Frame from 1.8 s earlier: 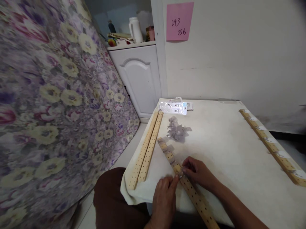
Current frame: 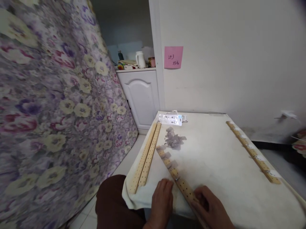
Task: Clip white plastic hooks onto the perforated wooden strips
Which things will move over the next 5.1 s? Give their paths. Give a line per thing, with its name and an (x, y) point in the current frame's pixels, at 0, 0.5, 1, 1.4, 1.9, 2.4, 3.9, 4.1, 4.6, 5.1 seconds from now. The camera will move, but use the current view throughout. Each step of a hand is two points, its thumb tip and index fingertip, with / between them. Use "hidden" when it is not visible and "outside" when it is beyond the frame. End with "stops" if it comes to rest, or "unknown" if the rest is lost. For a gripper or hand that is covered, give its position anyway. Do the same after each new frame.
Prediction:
translucent plastic hook: hidden (178, 147) (179, 152) (196, 183) (191, 189) (190, 190) stops
left hand: (168, 193)/(175, 188) (169, 188)/(174, 187) (169, 188)/(174, 187) (172, 189)/(176, 187) (178, 208)/(185, 195) stops
right hand: (195, 200)/(196, 196) (179, 150)/(178, 144) (185, 152)/(186, 154) (200, 178)/(199, 176) (196, 187)/(193, 185) (196, 187)/(191, 184) (192, 188)/(191, 183) (192, 188)/(191, 184) (192, 189)/(191, 184) (193, 187)/(191, 181)

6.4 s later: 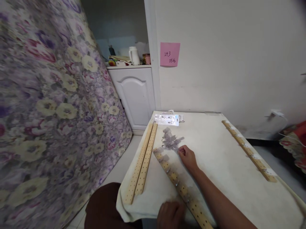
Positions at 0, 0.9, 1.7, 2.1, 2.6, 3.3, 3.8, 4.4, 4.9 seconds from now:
translucent plastic hook: (176, 150) (204, 208) (206, 218) stops
right hand: (179, 151)/(179, 152) (207, 205)/(205, 205) (208, 207)/(205, 211) (208, 207)/(204, 211) (208, 207)/(205, 211) (208, 208)/(206, 212) (208, 210)/(206, 212) (206, 212)/(204, 207) (212, 208)/(209, 204)

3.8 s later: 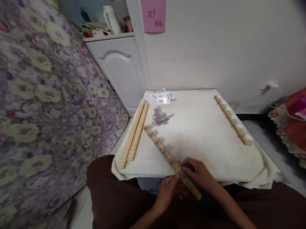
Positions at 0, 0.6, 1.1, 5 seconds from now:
perforated wooden strip with a row of hooks: (172, 162) (172, 162) (172, 162) (218, 121)
left hand: (179, 173)/(183, 184) (179, 174)/(184, 184) (178, 174)/(183, 183) (159, 177)/(159, 181)
right hand: (184, 168)/(183, 170) (183, 170)/(182, 167) (188, 167)/(186, 164) (233, 144)/(236, 141)

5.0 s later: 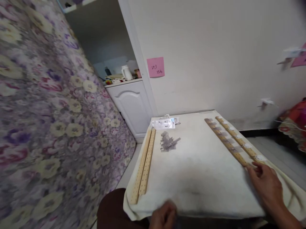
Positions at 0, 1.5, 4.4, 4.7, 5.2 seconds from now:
perforated wooden strip: (148, 161) (156, 164) (178, 179) stops
left hand: (176, 211)/(177, 217) (160, 194)/(155, 181) (158, 168)/(155, 161) (157, 168)/(154, 161) (156, 166)/(154, 159)
right hand: (249, 166)/(252, 163) (235, 171)/(233, 167) (208, 174)/(210, 178) (180, 147)/(180, 144) (177, 139)/(177, 141)

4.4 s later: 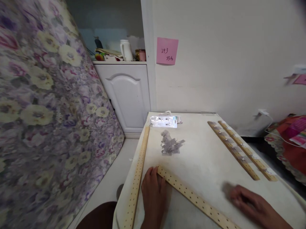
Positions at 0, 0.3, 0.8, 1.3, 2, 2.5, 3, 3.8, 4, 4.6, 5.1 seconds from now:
translucent plastic hook: (182, 142) (182, 142) (181, 143) (166, 169) (160, 174) (156, 171) (157, 171) (161, 172) stops
left hand: (161, 178)/(157, 168) (160, 177)/(156, 167) (160, 175)/(156, 166) (162, 173)/(166, 174) (159, 172)/(158, 174) (155, 171)/(154, 173) (157, 172)/(155, 174) (159, 177)/(159, 179) (160, 176)/(159, 177) (163, 191)/(164, 176) (162, 191)/(165, 176)
right hand: (229, 192)/(229, 196) (189, 152)/(187, 148) (185, 143)/(184, 144) (175, 171)/(170, 173) (172, 170)/(166, 168) (171, 162)/(167, 163) (171, 167)/(167, 162) (165, 167)/(161, 165) stops

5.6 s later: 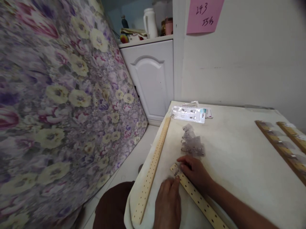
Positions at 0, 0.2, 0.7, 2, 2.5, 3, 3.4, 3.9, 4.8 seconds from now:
perforated wooden strip: (202, 204) (202, 204) (202, 204) hidden (197, 210) stops
translucent plastic hook: (178, 170) (178, 171) (178, 173) (171, 152) stops
translucent plastic hook: hidden hidden hidden hidden hidden (199, 154) (200, 153) (191, 170) (181, 185)
left hand: (176, 194)/(181, 179) (176, 194)/(181, 180) (176, 195)/(182, 180) (175, 193)/(180, 191) (175, 193)/(180, 191) (177, 191)/(181, 191) (178, 189)/(181, 188) (180, 192)/(185, 191) (182, 188)/(183, 192)

